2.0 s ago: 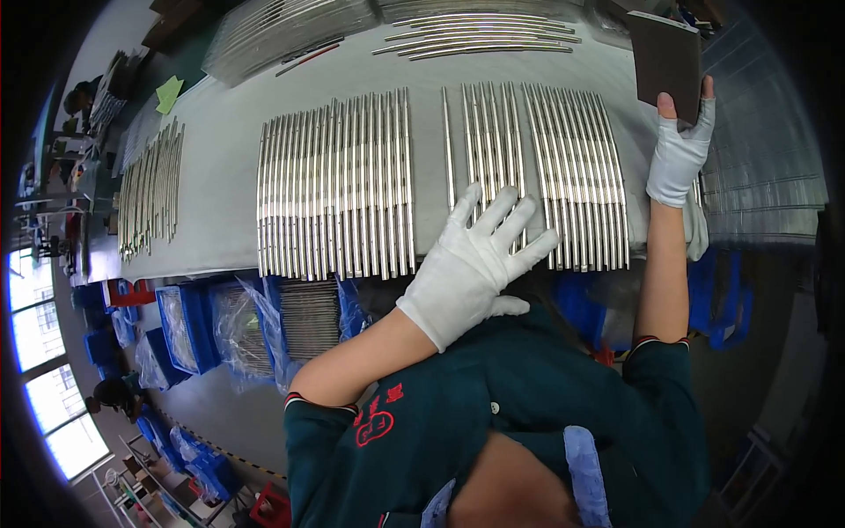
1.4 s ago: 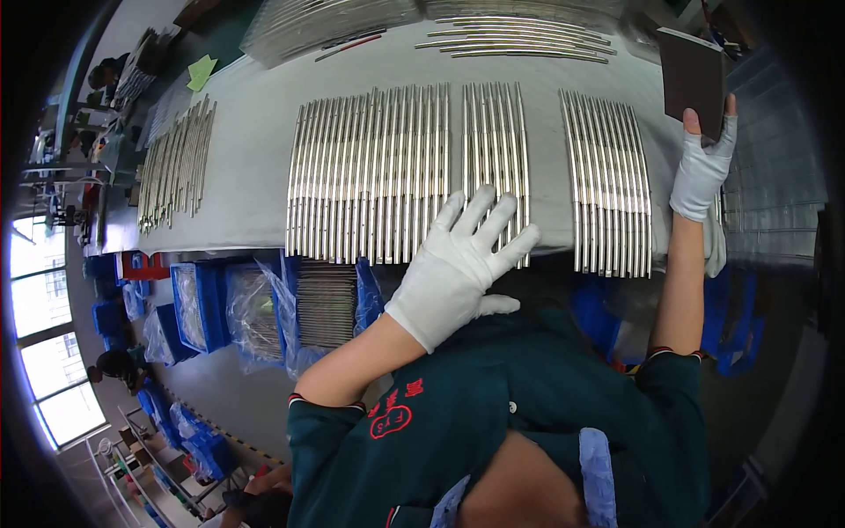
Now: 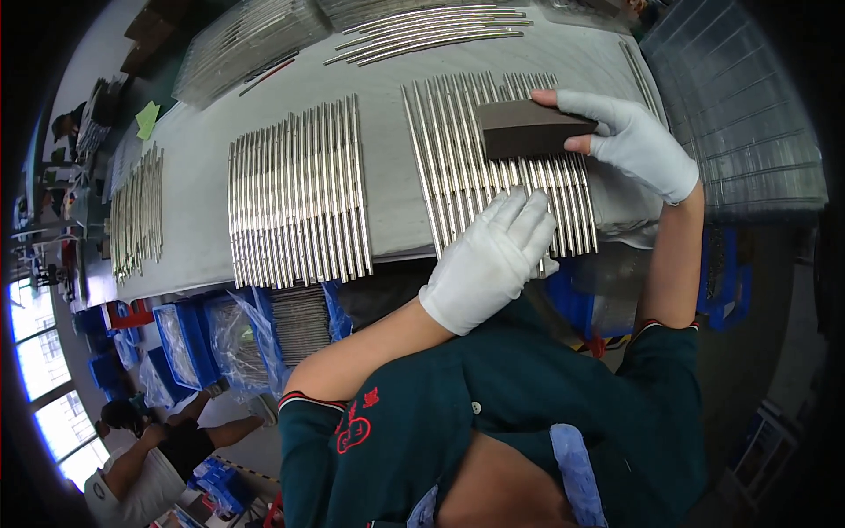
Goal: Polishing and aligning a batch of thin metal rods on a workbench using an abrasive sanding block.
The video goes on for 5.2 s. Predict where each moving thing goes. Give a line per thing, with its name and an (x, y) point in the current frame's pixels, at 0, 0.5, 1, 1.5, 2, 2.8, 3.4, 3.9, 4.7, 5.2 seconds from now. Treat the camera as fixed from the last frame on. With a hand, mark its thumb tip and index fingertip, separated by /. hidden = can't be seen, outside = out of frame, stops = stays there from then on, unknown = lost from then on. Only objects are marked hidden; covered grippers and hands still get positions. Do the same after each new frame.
dark brown sanding block: (533, 129) (532, 124) (596, 117) (524, 123) (450, 33) (475, 14) (554, 4) outside outside outside
bunch of about eight steel rods: (456, 161) (451, 163) (465, 161) (453, 165) (450, 167) (479, 163) (479, 163) (479, 163) (479, 163) hidden
bunch of six steel rods: (343, 185) (343, 185) (343, 185) (343, 185) (343, 185) (343, 185) (341, 183) (366, 176) (375, 176) (422, 171)
left hand: (548, 269)/(550, 216) (551, 268)/(548, 215) (563, 271)/(560, 213) (557, 269)/(553, 213) (547, 273)/(549, 210) (481, 232)/(438, 150) (443, 265)/(390, 156) (466, 301)/(441, 191) (472, 306)/(459, 207) (469, 281)/(435, 179)
right hand: (569, 146)/(536, 95) (570, 139)/(533, 93) (630, 138)/(607, 81) (562, 134)/(526, 89) (481, 48)/(476, 3) (495, 30)/outside (554, 17)/outside (574, 12)/outside (573, 12)/outside (568, 15)/outside

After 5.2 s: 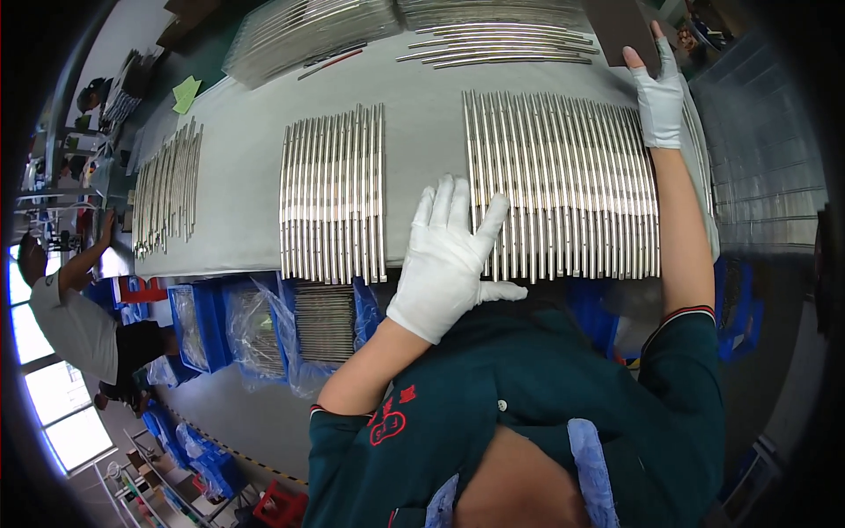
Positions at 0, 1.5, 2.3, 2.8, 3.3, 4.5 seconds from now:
dark brown sanding block: (621, 28) (634, 37) (617, 29) (388, 62) (495, 89) (525, 98)
bunch of five steel rods: (366, 191) (381, 177) (445, 181) (446, 184) (439, 193) (439, 193)
left hand: (517, 294)/(499, 193) (452, 308)/(412, 216) (487, 290)/(452, 188) (494, 285)/(455, 186) (500, 275)/(474, 193) (506, 287)/(510, 220)
right hand: (627, 49)/(650, 25) (640, 52)/(661, 34) (629, 52)/(648, 27) (415, 53)/(401, 40) (522, 118)/(506, 51) (557, 137)/(540, 73)

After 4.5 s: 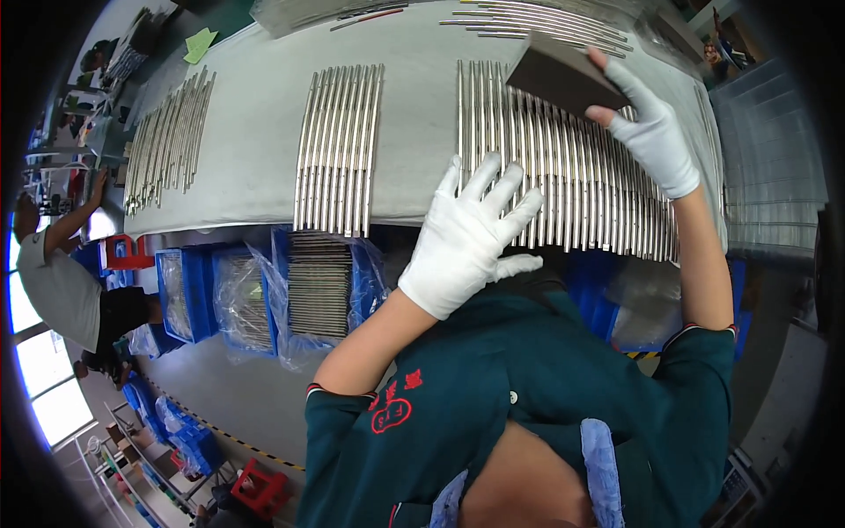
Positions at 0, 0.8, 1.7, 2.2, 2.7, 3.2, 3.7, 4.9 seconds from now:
dark brown sanding block: (564, 77) (575, 113) (635, 148) (596, 146) (551, 138) (724, 135) (640, 158) (663, 104)
left hand: (525, 261)/(537, 193) (518, 236)/(546, 200) (547, 255)/(563, 192) (541, 249)/(560, 200) (550, 255)/(562, 203) (553, 275)/(573, 200) (575, 261)/(593, 198) (508, 179)/(479, 138)
right hand: (589, 118)/(582, 55) (606, 134)/(584, 87) (655, 182)/(660, 128) (620, 171)/(614, 115) (594, 163)/(572, 116) (713, 162)/(744, 140) (657, 192)/(661, 141) (666, 127)/(691, 98)

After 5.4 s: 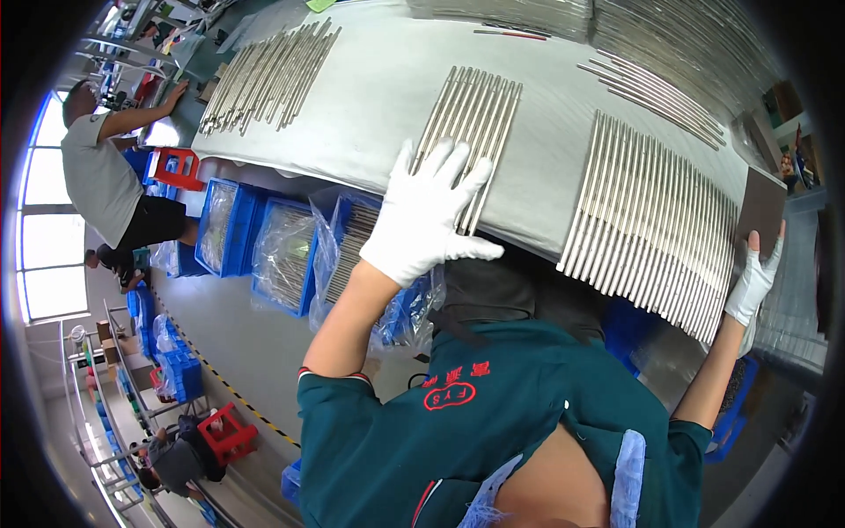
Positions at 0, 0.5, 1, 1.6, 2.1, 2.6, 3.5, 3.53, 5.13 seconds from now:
dark brown sanding block: (762, 209) (765, 166) (760, 165) (761, 161) (503, 28) (500, 41) (620, 163) (610, 155) (747, 158)
bunch of seven steel rods: (473, 152) (510, 152) (560, 165) (560, 165) hidden hidden hidden hidden hidden
bunch of three steel rods: (434, 143) (432, 139) (455, 140) (514, 162) stops
left hand: (498, 255)/(481, 159) (530, 317)/(561, 224) (511, 220)/(470, 138) (547, 207)/(513, 138) (512, 262)/(507, 182) (516, 270)/(507, 178) (534, 230)/(533, 179) (535, 229)/(534, 178) unknown
right hand: (756, 230)/(778, 218) (758, 186)/(784, 180) (754, 181)/(780, 176) (752, 180)/(779, 174) (530, 30)/(520, 19) (523, 55)/(512, 30) (645, 193)/(632, 140) (635, 185)/(619, 131) (747, 181)/(768, 165)

